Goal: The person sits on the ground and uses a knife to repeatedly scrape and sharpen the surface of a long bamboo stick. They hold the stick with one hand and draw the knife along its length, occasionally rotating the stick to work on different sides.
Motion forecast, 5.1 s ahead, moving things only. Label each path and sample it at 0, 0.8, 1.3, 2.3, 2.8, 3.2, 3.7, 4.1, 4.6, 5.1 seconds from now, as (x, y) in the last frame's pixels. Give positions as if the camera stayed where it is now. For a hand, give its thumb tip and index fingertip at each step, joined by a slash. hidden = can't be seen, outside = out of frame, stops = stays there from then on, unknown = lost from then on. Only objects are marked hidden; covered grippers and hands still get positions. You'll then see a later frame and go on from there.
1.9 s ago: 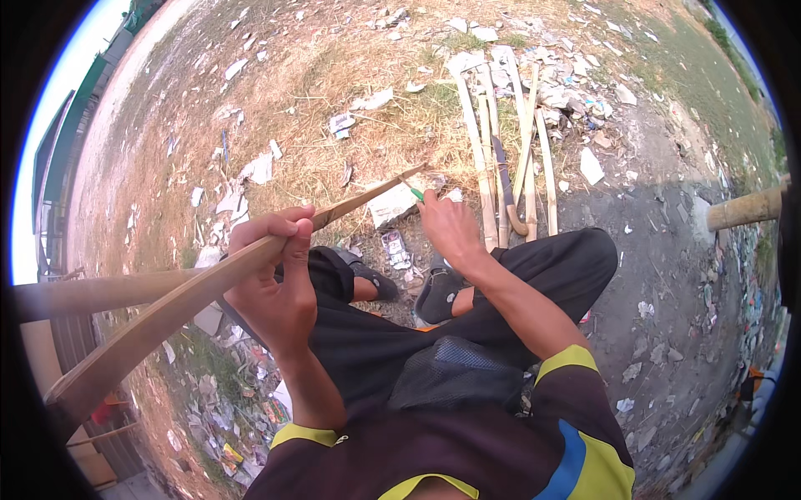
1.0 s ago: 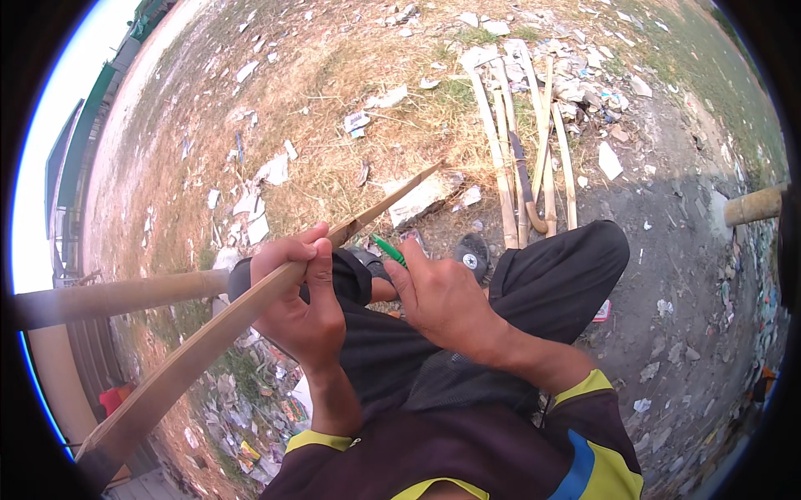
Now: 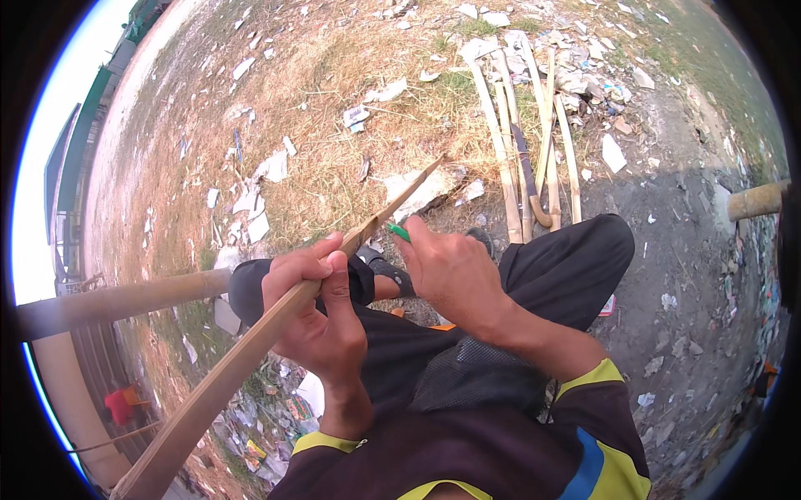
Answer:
long split bamboo stick: (349, 245) (341, 241) (297, 191) (323, 52) (353, 24) (349, 26) (343, 33) (311, 39) (264, 125) (266, 183)
green utility knife: (399, 232) (421, 200) (481, 224) (473, 231) stops
machete with curved wooden handle: (528, 175) (528, 175) (528, 175) (423, 91) (432, 86) (458, 157) (436, 91) (458, 136) (504, 178) (480, 185)
left hand: (333, 254)/(317, 257) (327, 253)/(308, 257) (257, 189)/(243, 186) (320, 15)/(295, 6) outside outside outside (304, 4)/outside (238, 109)/(221, 101) (234, 179)/(213, 176)
right hand: (400, 246)/(417, 243) (420, 216)/(434, 215) (488, 226)/(492, 218) (453, 155)/(466, 150) (454, 136)/(474, 153) (471, 167)/(483, 189) (470, 155)/(470, 186) (482, 167)/(485, 189) (511, 195)/(523, 197) (500, 246)/(503, 240)

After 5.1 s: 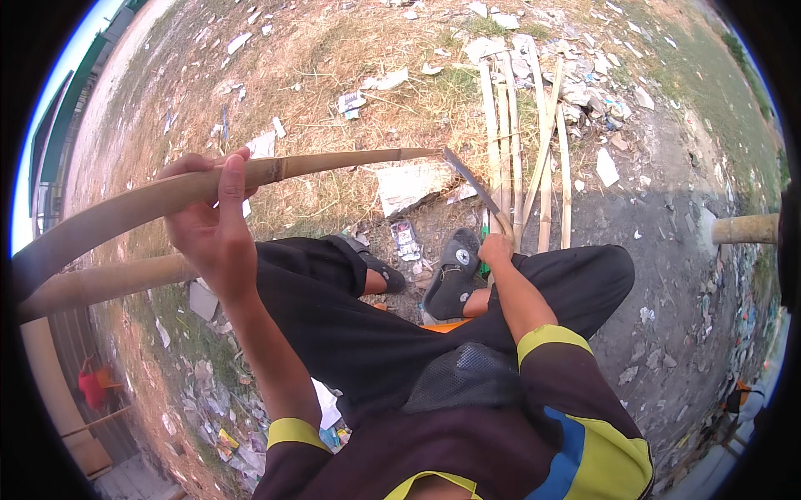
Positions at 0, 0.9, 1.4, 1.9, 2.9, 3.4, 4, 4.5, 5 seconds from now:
long split bamboo stick: (268, 170) (275, 168) (263, 178) (265, 187) (280, 236) (294, 235) (296, 232) (269, 222) (274, 234)
green utility knife: (484, 244) (482, 237) (476, 246) (400, 187) (328, 238) (364, 229) (355, 230) (341, 204) (380, 239)
left hand: (232, 162)/(207, 157) (248, 161)/(225, 155) (230, 175)/(207, 170) (239, 184)/(215, 180) (254, 214)/(246, 243) (276, 212)/(259, 241) (274, 209)/(259, 241) (247, 202)/(236, 232) (252, 211)/(241, 239)
right hand: (488, 249)/(491, 242) (485, 233)/(490, 232) (482, 244)/(489, 240) (475, 183)/(471, 181) (344, 254)/(359, 242) (381, 235)/(392, 226) (371, 236)/(384, 227) (355, 216)/(368, 208) (391, 202)/(401, 197)

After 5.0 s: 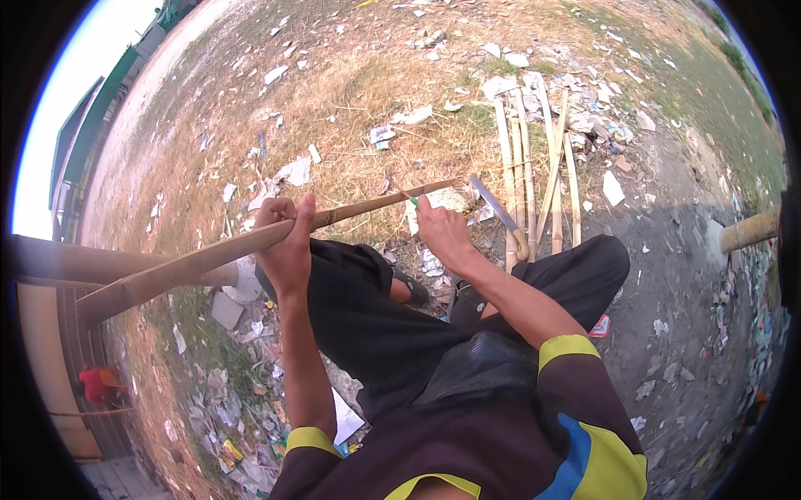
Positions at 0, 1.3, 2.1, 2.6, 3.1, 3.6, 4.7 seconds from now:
long split bamboo stick: (323, 219) (328, 197) (336, 188) (358, 215) (364, 211) (350, 224) (376, 210)
green utility knife: (414, 201) (463, 171) (446, 174) (388, 230) (416, 216) (381, 231) (414, 238)
left hand: (307, 199)/(295, 221) (312, 177)/(296, 197) (318, 168)/(301, 186) (335, 193)/(324, 218) (352, 197)/(336, 219) (339, 211)/(323, 230) (368, 208)/(341, 221)
right hand: (416, 215)/(424, 211) (476, 165)/(482, 170) (443, 182)/(452, 185) (390, 243)/(401, 236) (412, 233)/(423, 226) (388, 244)/(400, 237) (413, 249)/(424, 245)

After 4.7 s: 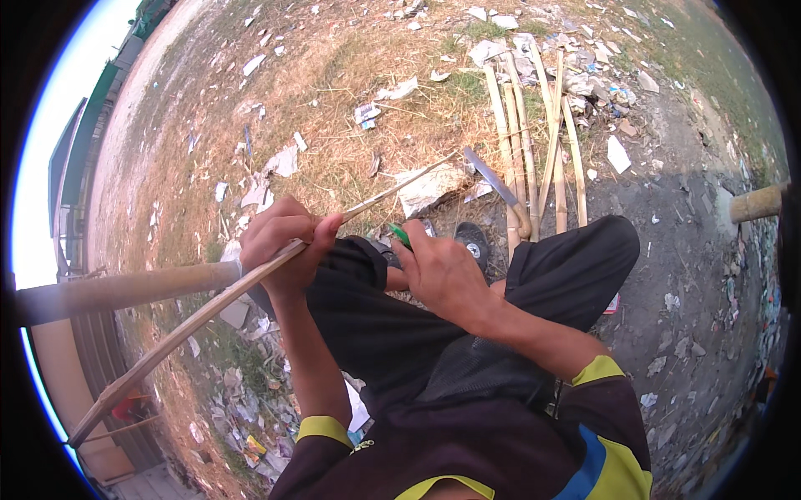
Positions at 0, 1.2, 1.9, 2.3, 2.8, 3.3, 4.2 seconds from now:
long split bamboo stick: (347, 215) (345, 219) (328, 224) (324, 226) (327, 226) (311, 226) (327, 167)
green utility knife: (399, 234) (421, 201) (436, 187) (405, 203) (385, 215) (408, 189) (424, 159)
left hand: (337, 214)/(308, 233) (319, 193)/(314, 227) (304, 196)/(301, 228) (302, 201)/(297, 231) (302, 201)/(295, 230) (289, 202)/(286, 229) (310, 126)/(305, 153)
right hand: (399, 247)/(411, 240) (417, 219)/(429, 213) (440, 199)/(450, 196) (406, 216)/(420, 213) (391, 227)/(403, 220) (420, 202)/(425, 199) (426, 164)/(436, 164)

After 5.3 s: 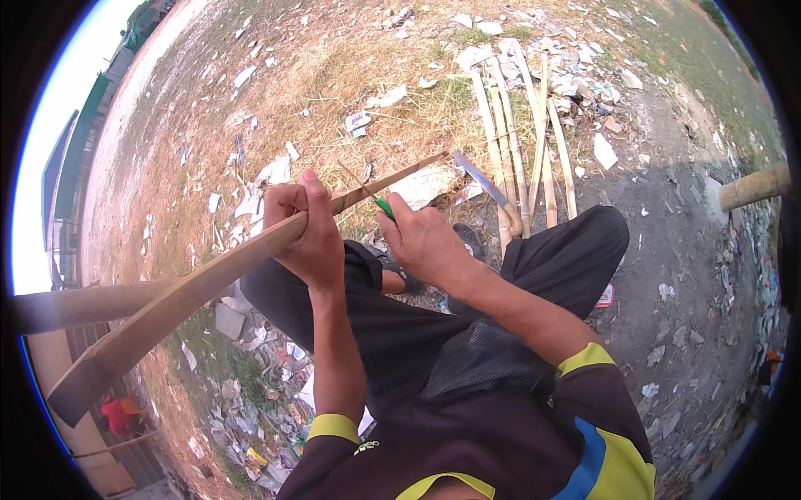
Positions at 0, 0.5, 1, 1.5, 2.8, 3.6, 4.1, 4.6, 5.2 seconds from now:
long split bamboo stick: (338, 205) (328, 206) (338, 214) (356, 210) (342, 219) (344, 206) (315, 204) (310, 182) (315, 117)
green utility knife: (383, 206) (377, 202) (418, 201) (428, 189) (384, 224) (437, 184) (428, 182) (484, 232) (484, 232)
machete with curved wooden handle: (489, 189) (489, 189) (489, 189) (489, 189) (489, 189) (489, 189) (489, 189) (489, 190) (520, 76)
left hand: (305, 175)/(309, 207) (300, 179)/(301, 206) (310, 186)/(310, 210) (329, 178)/(329, 210) (318, 188)/(315, 215) (316, 176)/(315, 204) (290, 173)/(292, 195) (281, 149)/(283, 173) (297, 79)/(294, 95)
right hand: (390, 217)/(403, 213) (378, 215)/(389, 208) (418, 202)/(431, 199) (432, 194)/(443, 193) (385, 234)/(398, 227) (429, 195)/(439, 196) (429, 190)/(440, 189) (499, 209)/(511, 207) (502, 126)/(505, 132)

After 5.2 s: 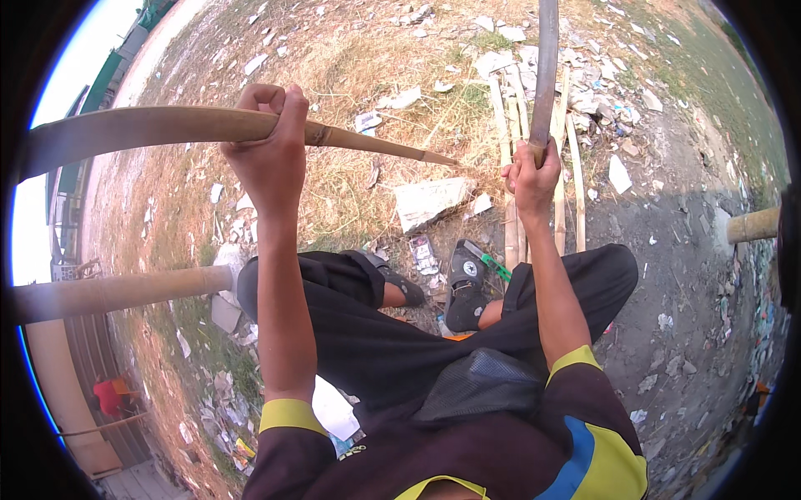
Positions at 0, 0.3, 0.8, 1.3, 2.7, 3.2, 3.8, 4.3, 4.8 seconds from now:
long split bamboo stick: (315, 134) (332, 115) (318, 136) (330, 128) (319, 202) (320, 237) (330, 240) (335, 242) (342, 231)
green utility knife: (489, 261) (489, 261) (489, 261) (489, 261) (485, 253) (403, 228) (376, 248) (408, 222) (395, 217)
machete with curved wooden handle: (544, 94) (483, 192) (439, 148) (453, 185) (500, 215) stops
left hand: (297, 88)/(292, 108) (315, 79)/(309, 91) (305, 97)/(291, 120) (309, 91)/(300, 112) (286, 171)/(287, 204) (283, 209)/(291, 241) (294, 212)/(301, 248) (308, 213)/(307, 248) (306, 202)/(313, 241)
right hand: (520, 148)/(523, 154) (480, 217)/(492, 217) (459, 193)/(469, 203) (466, 204)/(474, 207) (489, 261)/(492, 252) (398, 241)/(410, 230) (381, 258)/(387, 241) (406, 240)/(416, 230) (403, 229)/(412, 221)

